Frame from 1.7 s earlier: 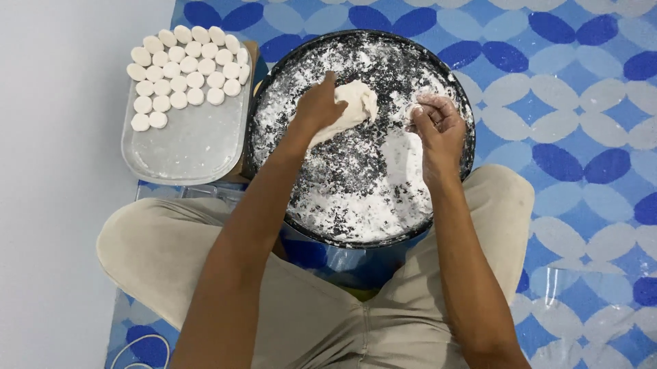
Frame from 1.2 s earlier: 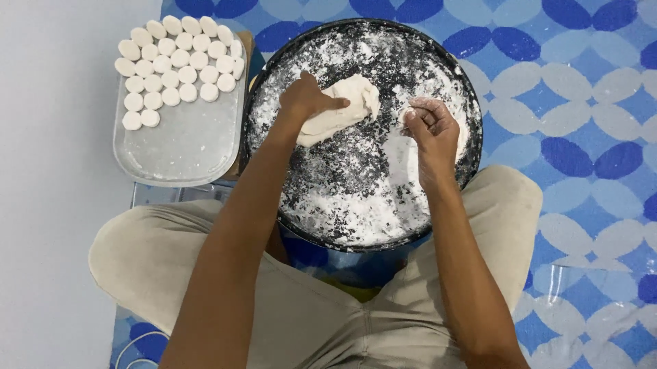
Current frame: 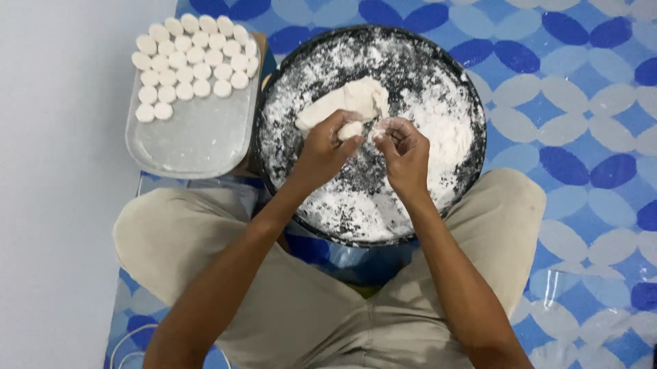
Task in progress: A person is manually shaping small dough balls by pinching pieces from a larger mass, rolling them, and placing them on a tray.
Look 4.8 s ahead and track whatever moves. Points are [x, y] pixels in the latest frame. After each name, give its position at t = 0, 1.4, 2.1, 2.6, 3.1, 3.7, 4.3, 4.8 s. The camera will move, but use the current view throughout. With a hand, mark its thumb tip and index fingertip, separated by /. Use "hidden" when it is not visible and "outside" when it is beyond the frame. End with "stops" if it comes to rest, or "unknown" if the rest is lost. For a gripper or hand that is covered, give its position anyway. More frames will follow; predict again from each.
small white dough piece: [381, 129] [378, 133] [382, 133] [382, 147] [386, 138] [381, 145] [379, 140] [383, 144]
left hand: [359, 133]/[365, 119] [366, 143]/[363, 110] [379, 136]/[369, 155] [377, 144]/[377, 159] [382, 153]/[372, 151] [375, 162]/[370, 148] [367, 155]/[370, 143] [377, 174]/[373, 141]
right hand: [377, 134]/[379, 126] [376, 136]/[371, 124] [400, 126]/[386, 139] [390, 131]/[388, 161] [411, 129]/[399, 150] [384, 136]/[379, 162] [384, 146]/[373, 151] [380, 135]/[382, 161]

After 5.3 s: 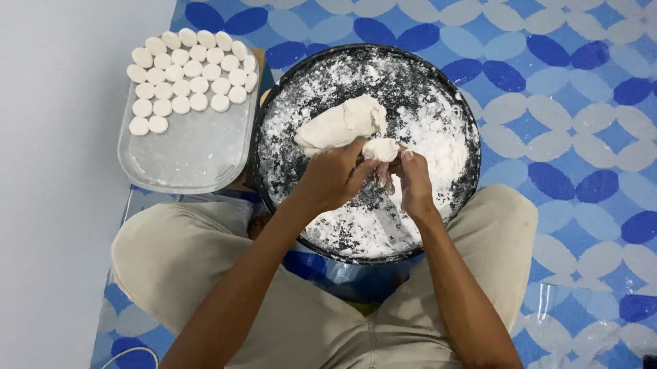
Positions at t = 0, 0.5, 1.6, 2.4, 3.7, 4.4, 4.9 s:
small white dough piece: [381, 150] [390, 161] [378, 156] [374, 164] [374, 148] [383, 157] [380, 165]
left hand: [373, 162]/[368, 143] [392, 174]/[406, 142] [382, 162]/[390, 141] [382, 146]/[390, 140] [375, 156]/[384, 139] [380, 174]/[395, 140] [377, 160]/[394, 153]
right hand: [405, 152]/[378, 158] [387, 156]/[380, 172] [409, 154]/[368, 157] [399, 145]/[366, 158] [385, 154]/[362, 164] [379, 149]/[378, 180] [386, 156]/[362, 178]

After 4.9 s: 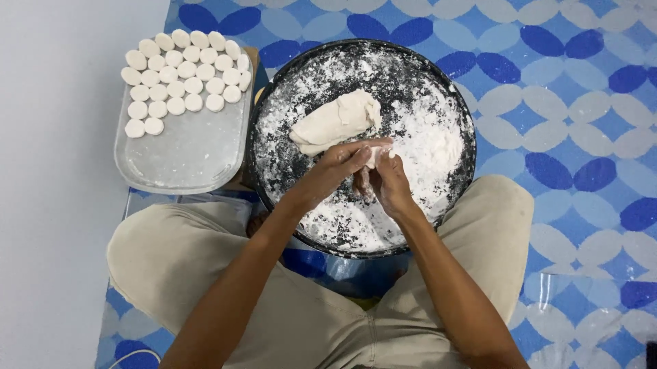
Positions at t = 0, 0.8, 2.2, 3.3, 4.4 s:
left hand: [372, 151]/[390, 143] [386, 158]/[389, 148] [391, 171]/[390, 157] [371, 156]/[384, 140] [371, 131]/[389, 134]
right hand: [382, 147]/[358, 170] [404, 147]/[355, 143] [408, 156]/[361, 152] [389, 142]/[358, 163] [359, 169]/[355, 180]

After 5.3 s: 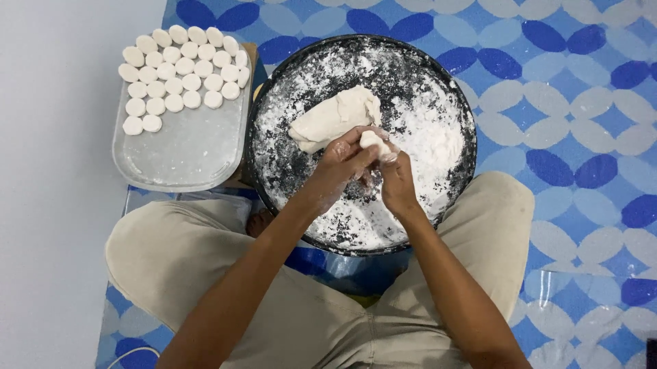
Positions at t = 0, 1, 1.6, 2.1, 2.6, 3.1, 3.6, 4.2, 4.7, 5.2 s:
small white dough piece: [377, 145] [371, 149] [370, 152] [378, 136] [380, 138] [391, 149] [382, 148] [377, 152] [378, 150] [382, 147]
left hand: [377, 148]/[385, 133] [374, 145]/[382, 138] [371, 153]/[382, 143] [373, 148]/[370, 129] [378, 165]/[384, 116] [390, 171]/[403, 129] [388, 157]/[397, 134] [382, 147]/[389, 139] [363, 150]/[388, 136] [387, 164]/[384, 116]
right hand: [391, 153]/[362, 160] [375, 157]/[362, 176] [379, 151]/[369, 175] [394, 146]/[365, 153] [381, 150]/[364, 169] [390, 146]/[372, 169] [396, 146]/[381, 178] [398, 143]/[366, 140] [380, 146]/[376, 184] [410, 139]/[367, 142]

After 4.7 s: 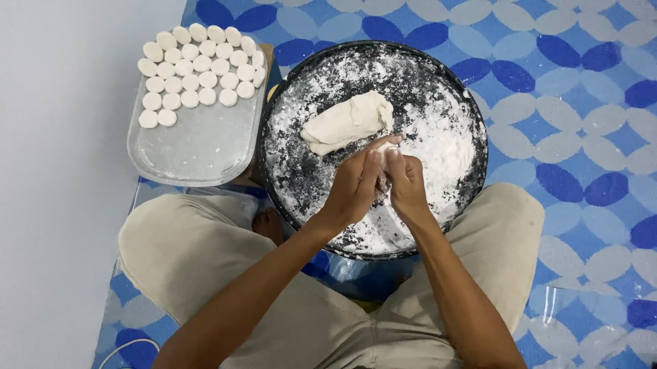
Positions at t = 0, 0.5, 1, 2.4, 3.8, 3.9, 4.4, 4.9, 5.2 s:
small white dough piece: [387, 153] [391, 150] [386, 155] [388, 152] [397, 153] [401, 151] [391, 153] [374, 143] [386, 152]
left hand: [374, 152]/[398, 139] [397, 166]/[395, 119] [384, 149]/[392, 149] [385, 157]/[376, 103] [387, 155]/[399, 128] [387, 159]/[402, 129] [395, 167]/[406, 150] [390, 154]/[397, 148] [391, 162]/[402, 143]
right hand: [390, 149]/[383, 187] [420, 143]/[377, 145] [410, 153]/[361, 157] [391, 150]/[377, 176] [397, 152]/[370, 163] [402, 148]/[382, 161] [393, 151]/[378, 166] [402, 157]/[369, 157] [391, 149]/[363, 164]

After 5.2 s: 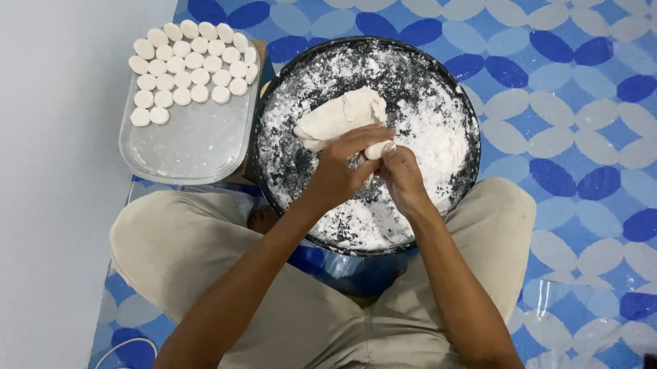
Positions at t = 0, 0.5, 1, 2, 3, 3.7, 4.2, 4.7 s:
small white dough piece: [379, 150] [383, 156] [378, 142] [394, 146] [379, 144] [390, 143] [378, 137] [390, 140]
left hand: [383, 159]/[393, 140] [381, 170]/[400, 145] [379, 155]/[388, 123] [388, 177]/[399, 116] [372, 152]/[383, 134] [394, 157]/[397, 127] [371, 137]/[386, 130] [380, 138]/[394, 124]
right hand: [384, 147]/[356, 162] [381, 154]/[371, 150] [399, 150]/[375, 144] [394, 144]/[381, 157] [383, 146]/[372, 173] [416, 150]/[384, 152] [379, 148]/[363, 162] [383, 143]/[377, 169]

